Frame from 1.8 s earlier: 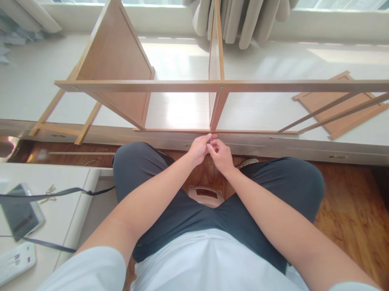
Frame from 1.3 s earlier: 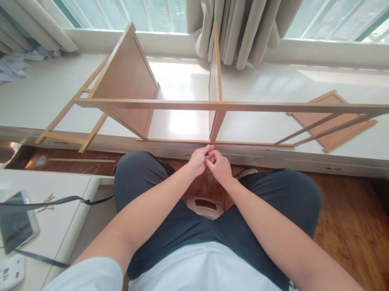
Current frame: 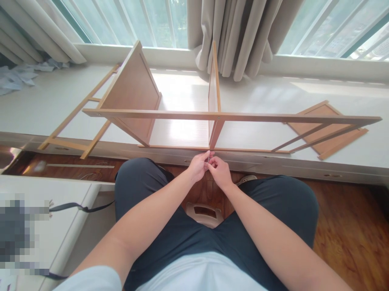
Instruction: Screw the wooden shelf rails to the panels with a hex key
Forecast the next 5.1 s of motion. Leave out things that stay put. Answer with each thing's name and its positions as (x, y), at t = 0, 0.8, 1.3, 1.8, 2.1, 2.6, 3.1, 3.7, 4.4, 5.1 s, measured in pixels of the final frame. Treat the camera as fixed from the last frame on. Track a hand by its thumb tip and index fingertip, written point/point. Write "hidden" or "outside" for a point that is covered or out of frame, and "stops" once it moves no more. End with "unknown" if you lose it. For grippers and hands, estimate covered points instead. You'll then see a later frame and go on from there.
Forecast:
right hand: (207, 164)/(209, 166) (205, 165)/(207, 166) (204, 164)/(203, 165) (202, 160)/(204, 166) (202, 159)/(203, 165) (203, 159)/(203, 166) (204, 159)/(204, 166) (206, 158)/(206, 167) (207, 154)/(208, 165) (204, 160)/(207, 168)

